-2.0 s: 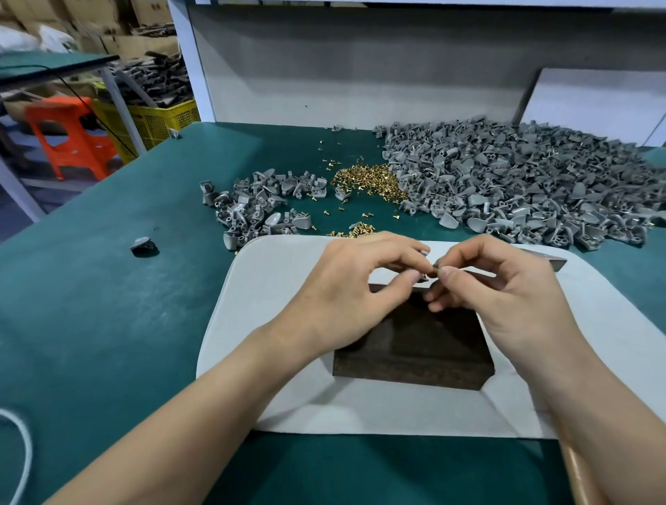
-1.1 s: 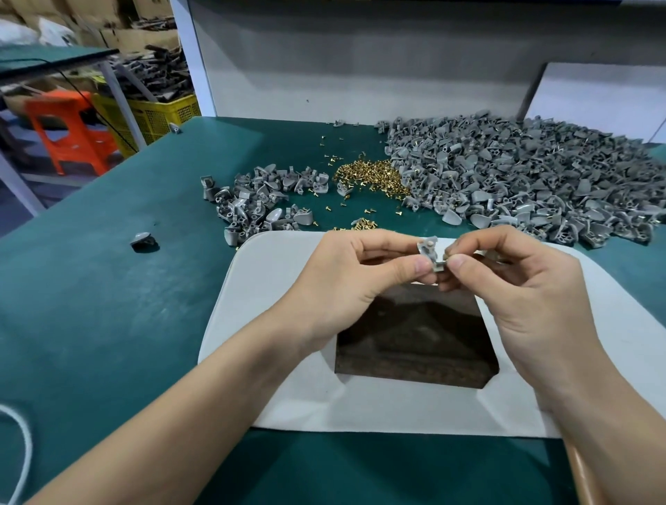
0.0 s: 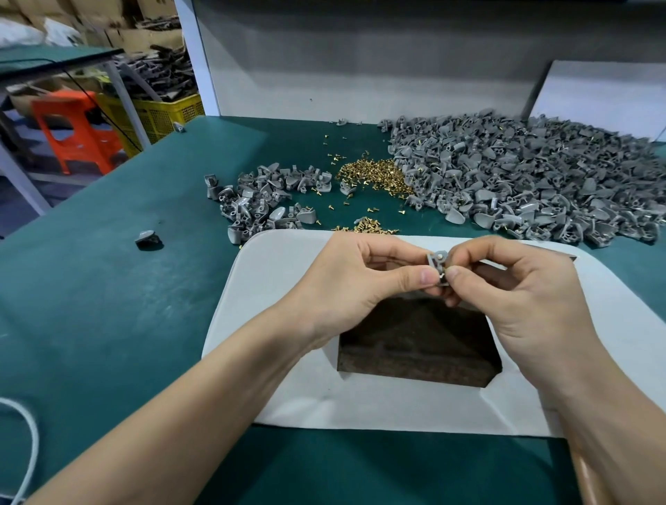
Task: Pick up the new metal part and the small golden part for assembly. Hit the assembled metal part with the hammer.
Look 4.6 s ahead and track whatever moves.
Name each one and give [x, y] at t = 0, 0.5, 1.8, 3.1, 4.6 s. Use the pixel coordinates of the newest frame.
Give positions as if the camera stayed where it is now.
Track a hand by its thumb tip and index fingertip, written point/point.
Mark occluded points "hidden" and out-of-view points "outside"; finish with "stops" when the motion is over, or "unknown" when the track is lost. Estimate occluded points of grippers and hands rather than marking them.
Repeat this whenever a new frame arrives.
wooden-handled hammer: [575, 452] [575, 452] [575, 452] outside [619, 419]
small grey metal part: [438, 267] [438, 266] [439, 261] [405, 294] [409, 295]
small golden rivet: [444, 270] hidden hidden [407, 290] [407, 292]
left hand: [429, 281]/[441, 271] [430, 282]/[437, 272] [431, 277]/[433, 262] [396, 295]/[394, 290] [394, 293]/[393, 296]
right hand: [439, 268]/[447, 278] [433, 272]/[444, 276] [444, 263]/[445, 266] [549, 240]/[586, 251] [456, 234]/[480, 272]

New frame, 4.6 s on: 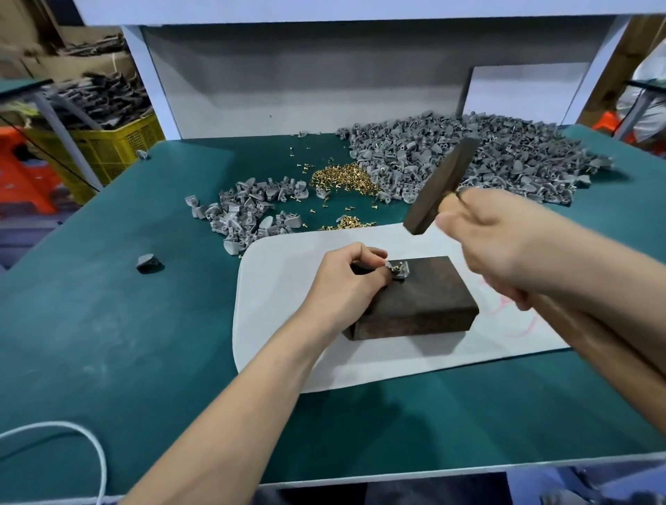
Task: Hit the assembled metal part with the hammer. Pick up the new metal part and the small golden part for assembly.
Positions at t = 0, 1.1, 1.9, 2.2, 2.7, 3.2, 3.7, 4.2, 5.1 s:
wooden-handled hammer: [557, 317] [549, 306] [512, 314] [499, 314] [494, 313] [499, 317] [498, 318] [520, 335] [520, 335]
small grey metal part: hidden hidden hidden hidden hidden hidden [298, 217] [402, 220] [422, 236]
left hand: [386, 271]/[386, 272] [392, 271]/[391, 275] [395, 281]/[393, 284] [429, 159]/[424, 159] [351, 211]/[372, 210] [332, 188]/[345, 174] [301, 219]/[304, 218] [404, 232]/[402, 219] [409, 241]/[426, 224]
right hand: [430, 213]/[452, 238] [467, 191]/[472, 211] [450, 240]/[457, 251] [442, 251]/[451, 260] [440, 252]/[448, 256] [439, 249]/[448, 255] [458, 240]/[475, 254] [423, 230]/[428, 220] [425, 234]/[427, 232]

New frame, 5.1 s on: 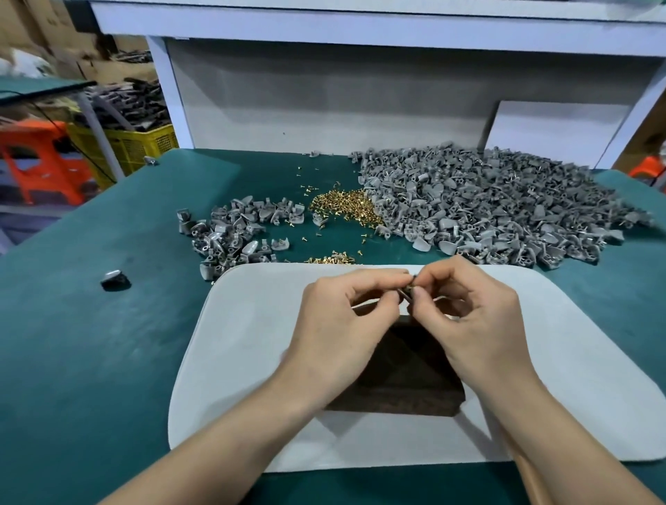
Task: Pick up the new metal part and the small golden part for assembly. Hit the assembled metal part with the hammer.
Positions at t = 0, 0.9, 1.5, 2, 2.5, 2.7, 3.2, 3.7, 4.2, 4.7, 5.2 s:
wooden-handled hammer: [512, 448] [512, 448] [512, 448] [512, 448] [512, 448] [512, 448] [512, 448] [512, 448] [512, 448] [512, 448] [545, 433]
small grey metal part: [406, 293] [407, 287] [408, 287] [407, 283] [408, 285] [409, 286] [408, 290] [412, 282] [407, 281] [400, 285] [373, 331]
left hand: [390, 295]/[413, 278] [397, 287]/[403, 280] [410, 296]/[410, 266] [405, 300]/[408, 270] [403, 302]/[409, 272] [405, 303]/[408, 274] [407, 309]/[410, 282] [408, 303]/[411, 277] [408, 303]/[404, 274] [388, 295]/[398, 280] [368, 319]/[364, 317]
right hand: [411, 290]/[412, 289] [411, 291]/[416, 289] [407, 291]/[413, 290] [412, 289]/[415, 288] [413, 291]/[415, 290] [415, 292]/[414, 289] [412, 297]/[412, 296] [420, 286]/[416, 294] [416, 285]/[411, 288] [476, 256]/[473, 281] [461, 315]/[472, 333]

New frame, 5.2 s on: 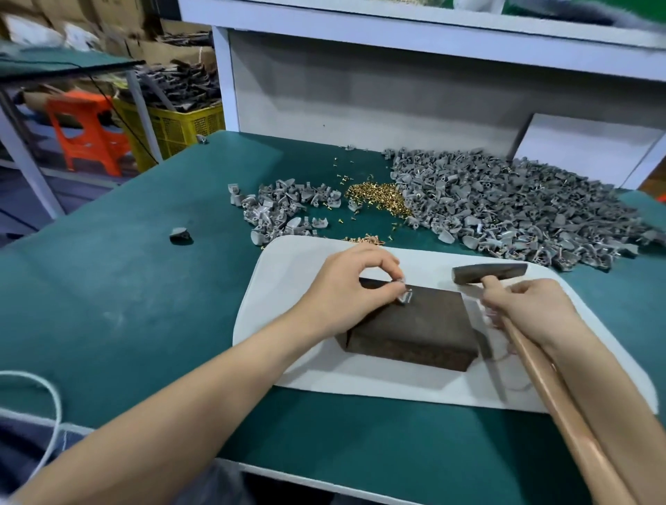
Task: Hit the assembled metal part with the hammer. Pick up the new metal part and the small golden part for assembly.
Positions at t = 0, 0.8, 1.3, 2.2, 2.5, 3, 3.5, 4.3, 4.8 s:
wooden-handled hammer: [543, 375] [518, 387] [526, 370] [563, 352] [543, 370] [548, 367] [547, 358] [531, 350] [526, 350]
small grey metal part: [405, 296] [408, 297] [409, 296] [409, 292] [409, 291] [392, 276] hidden hidden hidden
small grey metal part: hidden hidden hidden hidden hidden hidden hidden [336, 202] [351, 209]
left hand: [401, 286]/[398, 283] [401, 294]/[397, 289] [400, 294]/[397, 288] [404, 290]/[401, 291] [402, 287]/[401, 291] [382, 275]/[385, 284] [418, 177]/[411, 172] [333, 209]/[342, 203] [340, 214]/[342, 219]
right hand: [479, 298]/[487, 313] [426, 272]/[450, 301] [441, 246]/[456, 280] [482, 236]/[500, 257] [475, 275]/[488, 293] [482, 281]/[469, 290] [502, 272]/[473, 280] [491, 270]/[466, 278] [482, 269]/[463, 279]

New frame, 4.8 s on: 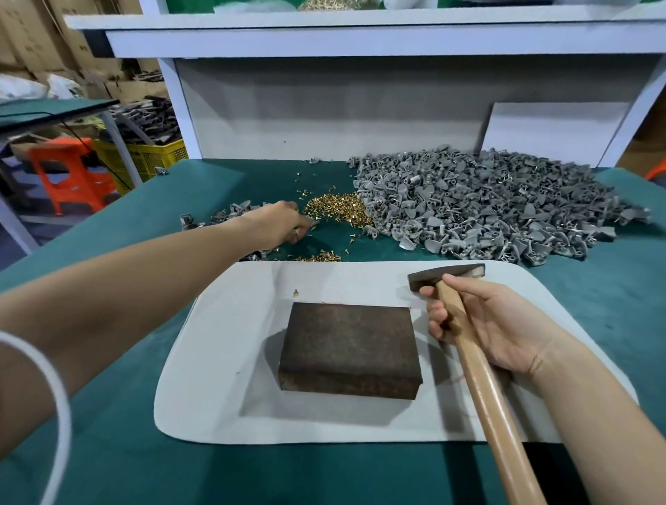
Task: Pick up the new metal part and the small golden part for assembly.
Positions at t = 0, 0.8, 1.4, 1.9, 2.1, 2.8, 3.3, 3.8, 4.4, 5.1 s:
wooden-handled hammer: [476, 370] [425, 442] stops
small grey metal part: [304, 226] [322, 264] [348, 316] [356, 298] [359, 296] [350, 285] [359, 293] [357, 290] [359, 294] [359, 299]
small golden rivet: hidden [335, 281] [359, 302] [360, 303] [364, 299] [358, 296] [365, 295] [364, 296] [366, 298] [365, 306]
left hand: [293, 233]/[297, 238] [345, 286]/[347, 286] [353, 302]/[357, 301] [352, 307]/[362, 266] [352, 307]/[358, 280] [354, 297]/[346, 272] [356, 308]/[359, 281] [351, 303]/[362, 280] [357, 313]/[361, 282] [361, 323]/[362, 294]
right hand: [433, 277]/[416, 291] [424, 262]/[435, 281] [362, 296]/[362, 299] [364, 302]/[366, 305] [369, 299]/[369, 300] [361, 297]/[365, 297] [366, 295]/[370, 295] [364, 296]/[370, 297] [366, 296]/[370, 302] [363, 306]/[368, 311]

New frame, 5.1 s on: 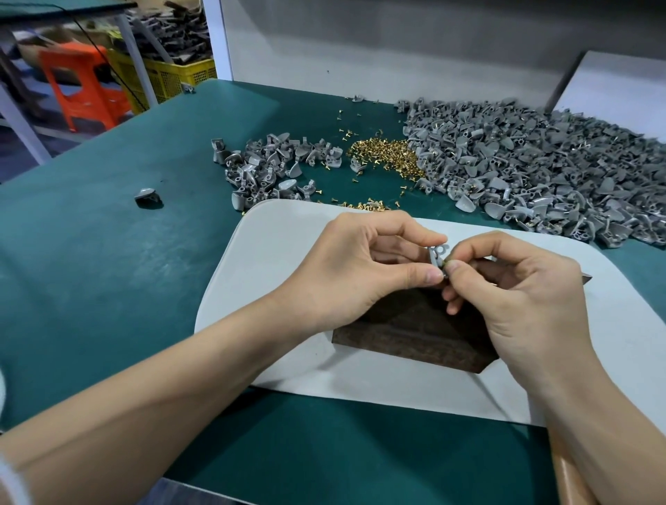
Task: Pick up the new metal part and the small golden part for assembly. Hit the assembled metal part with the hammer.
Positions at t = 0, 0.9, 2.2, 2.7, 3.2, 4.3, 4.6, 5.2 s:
wooden-handled hammer: [558, 443] [558, 443] [558, 443] [558, 443] [558, 443] [626, 470] [608, 469] [564, 488]
small grey metal part: [438, 256] [439, 251] [441, 262] [440, 264] [439, 255] [418, 291] [419, 290] [411, 287]
small golden rivet: [444, 264] [448, 259] hidden hidden [448, 261] [419, 285] [419, 286] [411, 283]
left hand: [436, 284]/[445, 251] [435, 274]/[446, 237] [434, 285]/[449, 250] [435, 287]/[449, 250] [436, 279]/[441, 244] [406, 288]/[406, 282] [406, 286]/[405, 280] [400, 286]/[402, 281]
right hand: [440, 265]/[449, 272] [450, 265]/[450, 265] [440, 269]/[445, 275] [440, 271]/[451, 282] [503, 246]/[488, 253] [460, 260]/[489, 302] [462, 247]/[499, 284] [439, 268]/[462, 299]

